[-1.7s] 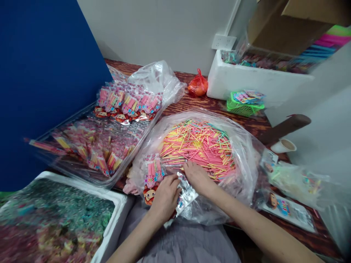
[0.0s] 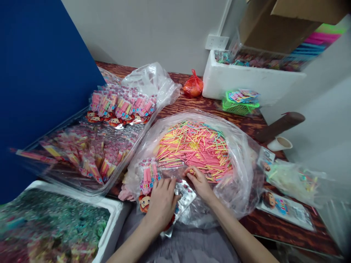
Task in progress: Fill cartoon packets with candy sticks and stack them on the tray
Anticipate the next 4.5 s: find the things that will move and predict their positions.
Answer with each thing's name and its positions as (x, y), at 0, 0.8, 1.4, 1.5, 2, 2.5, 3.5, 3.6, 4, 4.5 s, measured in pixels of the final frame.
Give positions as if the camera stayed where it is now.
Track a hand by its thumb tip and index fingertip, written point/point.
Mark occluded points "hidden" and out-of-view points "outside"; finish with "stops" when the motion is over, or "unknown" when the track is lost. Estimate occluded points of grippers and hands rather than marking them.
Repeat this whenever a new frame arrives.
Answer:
cartoon candy packet: (182, 198) (175, 200) (161, 192) (161, 192) (162, 193) (164, 194) (167, 194) (167, 195) (164, 192) (158, 198)
small bunch of candy sticks: (190, 172) (191, 173) (191, 174) (190, 174) (191, 175) (189, 164) (185, 153) (182, 157) (174, 168) (162, 188)
left hand: (178, 191)/(178, 179) (175, 185)/(175, 188) (166, 174)/(160, 175) stops
right hand: (186, 173)/(186, 174) (189, 174)/(186, 176) (188, 175)/(185, 177) (188, 175)/(185, 177) (188, 176)/(185, 177) (188, 166)/(186, 167) (185, 147)/(185, 145) (182, 150)/(180, 150) (176, 167)/(173, 156) (165, 182)/(157, 183)

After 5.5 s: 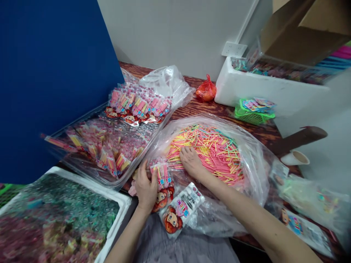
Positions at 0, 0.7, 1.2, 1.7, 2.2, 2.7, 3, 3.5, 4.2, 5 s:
cartoon candy packet: (183, 208) (183, 208) (188, 206) (192, 205) (192, 204) (182, 203) (175, 199) (169, 191) (172, 191) (171, 186)
left hand: (155, 169)/(148, 160) (160, 174)/(152, 162) (204, 192)/(204, 171) (192, 197)/(190, 182) (186, 189)/(188, 192) (181, 184)/(182, 184) (177, 181)/(179, 180) (169, 173)/(171, 175) (174, 169)/(168, 170) (173, 172)/(171, 176)
right hand: (183, 156)/(181, 156) (190, 154)/(190, 154) (192, 175)/(189, 173) (193, 176)/(190, 177) (199, 177)/(195, 178) (196, 173)/(194, 174) (186, 168)/(183, 169) (184, 166)/(182, 167) (192, 173)/(191, 172) (192, 176)/(189, 177)

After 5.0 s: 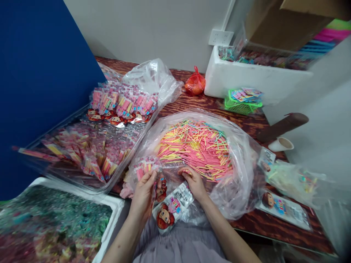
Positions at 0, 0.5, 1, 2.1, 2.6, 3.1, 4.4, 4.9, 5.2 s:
cartoon candy packet: (160, 186) (158, 185) (160, 188) (159, 191) (159, 189) (163, 192) (162, 192) (151, 197) (150, 183)
small bunch of candy sticks: (185, 172) (186, 172) (184, 167) (183, 155) (185, 165) (186, 165) (165, 178) (153, 186) hidden
left hand: (160, 172)/(160, 175) (156, 171)/(156, 172) (160, 173)/(162, 170) (158, 175)/(160, 172) (157, 174)/(159, 173) (164, 177)/(168, 176) (162, 179)/(164, 174) (150, 181)/(149, 176) (138, 173)/(140, 171)
right hand: (182, 173)/(180, 174) (182, 172)/(179, 174) (182, 169)/(177, 167) (181, 155)/(176, 154) (180, 164)/(175, 161) (182, 162)/(177, 161) (172, 173)/(168, 165) (152, 182)/(147, 179) (173, 162)/(169, 163)

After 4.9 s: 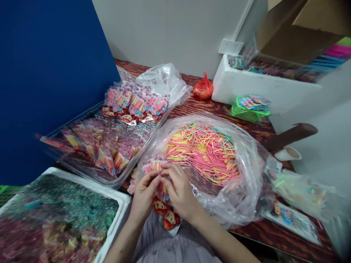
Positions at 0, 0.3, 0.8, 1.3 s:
cartoon candy packet: (162, 193) (160, 180) stops
stack of filled cartoon packets: (152, 167) (152, 167) (154, 179) (154, 182)
left hand: (160, 178)/(159, 173) (149, 170)/(150, 168) (156, 174)/(157, 175) (147, 170)/(150, 171)
right hand: (165, 178)/(160, 175) (182, 162)/(178, 163) (163, 178)/(159, 183) (165, 170)/(168, 159)

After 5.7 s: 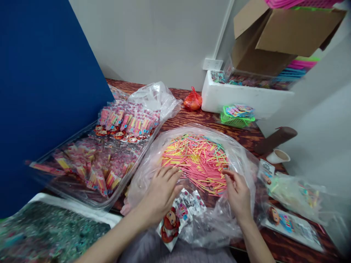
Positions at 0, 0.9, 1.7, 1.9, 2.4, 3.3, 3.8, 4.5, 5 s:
cartoon candy packet: (179, 216) (179, 216) (179, 216) (179, 216) (179, 216) (181, 216) (176, 214) (155, 210) (155, 210)
right hand: (226, 176)/(222, 173) (225, 178)/(227, 169) (201, 181)/(198, 177) (202, 184)/(198, 180) (203, 190)/(199, 187) (192, 202)/(191, 201) (186, 196)/(186, 200) (176, 173)/(174, 172) (173, 170)/(172, 171)

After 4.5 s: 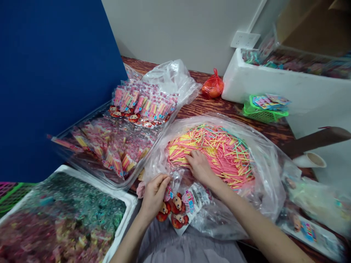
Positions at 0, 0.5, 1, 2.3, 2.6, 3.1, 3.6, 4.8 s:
cartoon candy packet: (167, 196) (167, 195) (168, 189) (170, 176) (172, 181) (171, 183) (172, 188) (180, 191)
small bunch of candy sticks: hidden hidden (196, 157) (195, 159) (195, 159) (195, 159) (195, 168) (200, 156)
left hand: (169, 178)/(171, 184) (168, 178)/(171, 183) (171, 167)/(172, 172) (173, 162)/(175, 163) (173, 165)/(174, 165) (171, 166)/(171, 168) (176, 171)/(177, 170) (184, 175)/(187, 176)
right hand: (189, 162)/(187, 161) (186, 159)/(184, 159) (190, 153)/(193, 154) (192, 161)/(191, 163) (196, 156)/(193, 157) (190, 161)/(190, 157) (192, 167)/(188, 168) (203, 150)/(198, 151)

